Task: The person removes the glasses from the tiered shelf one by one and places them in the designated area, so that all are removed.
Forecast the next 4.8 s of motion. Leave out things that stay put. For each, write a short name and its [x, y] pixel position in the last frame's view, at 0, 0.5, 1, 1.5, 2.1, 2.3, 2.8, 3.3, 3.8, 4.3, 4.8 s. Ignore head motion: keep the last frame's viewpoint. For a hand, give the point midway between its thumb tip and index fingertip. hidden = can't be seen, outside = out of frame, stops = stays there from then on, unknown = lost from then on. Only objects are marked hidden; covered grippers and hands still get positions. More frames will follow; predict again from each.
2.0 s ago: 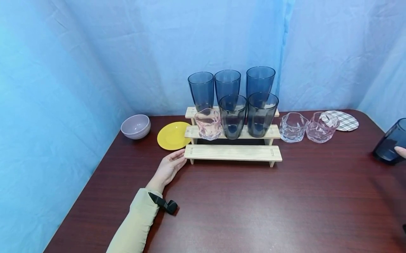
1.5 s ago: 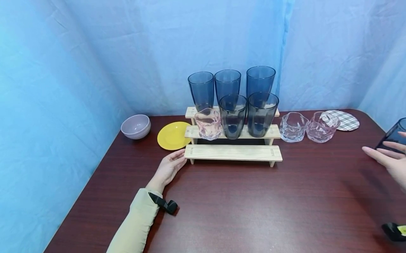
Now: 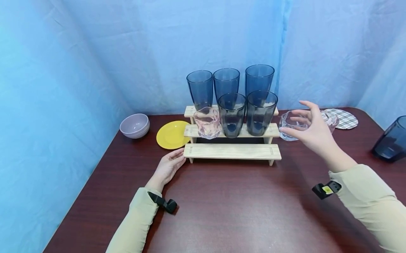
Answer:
tall smoky grey glass: [260, 113] [260, 113] [260, 113] [260, 113] [260, 113] [260, 114] [261, 115] [261, 115] [267, 118] [273, 120] [289, 123]
right hand: [293, 114] [279, 106] [270, 106] [266, 107] [267, 107] [267, 107] [267, 107] [268, 109] [272, 112] [278, 114] [295, 119]

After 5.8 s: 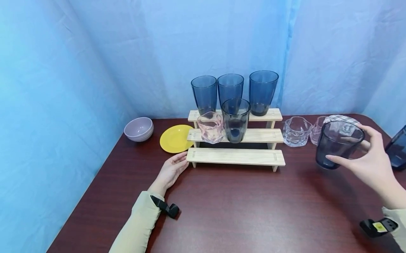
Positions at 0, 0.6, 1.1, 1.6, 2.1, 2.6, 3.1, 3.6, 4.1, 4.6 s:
tall smoky grey glass: [337, 145] [354, 150] [363, 152] [368, 151] [372, 149] [374, 147] [373, 146] [370, 145] stops
right hand: [345, 141] [362, 143] [372, 146] [377, 143] [384, 144] [384, 147] [384, 146] [384, 143] [385, 148] [378, 151]

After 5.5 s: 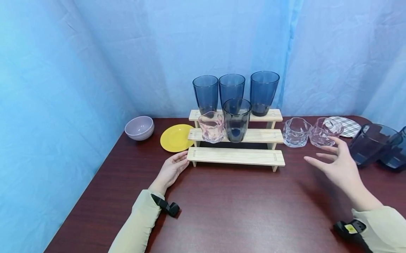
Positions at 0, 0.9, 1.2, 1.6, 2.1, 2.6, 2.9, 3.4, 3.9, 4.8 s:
tall smoky grey glass: [237, 120] [237, 120] [237, 120] [237, 120] [237, 120] [236, 120] [236, 120] [238, 121] [244, 124] [260, 132]
right hand: [320, 145] [282, 133] [274, 126] [259, 117] [246, 114] [243, 114] [243, 114] [245, 115] [250, 118] [266, 129]

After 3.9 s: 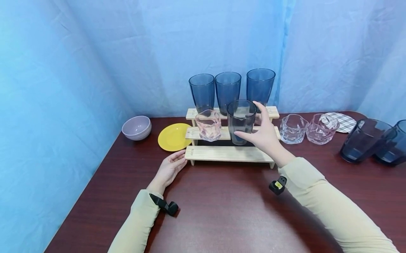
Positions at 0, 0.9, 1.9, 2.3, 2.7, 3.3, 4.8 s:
tall smoky grey glass: [241, 122] [257, 130] [297, 139] [312, 145] [320, 147] [325, 143] [326, 137]
right hand: [247, 116] [263, 126] [303, 135] [318, 137] [326, 139] [332, 136] [336, 131]

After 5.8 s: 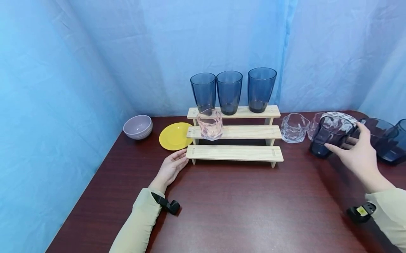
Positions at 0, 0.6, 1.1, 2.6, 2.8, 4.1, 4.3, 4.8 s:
right hand: [345, 131] [341, 141] [320, 142] [236, 122] [227, 121] [214, 121] stops

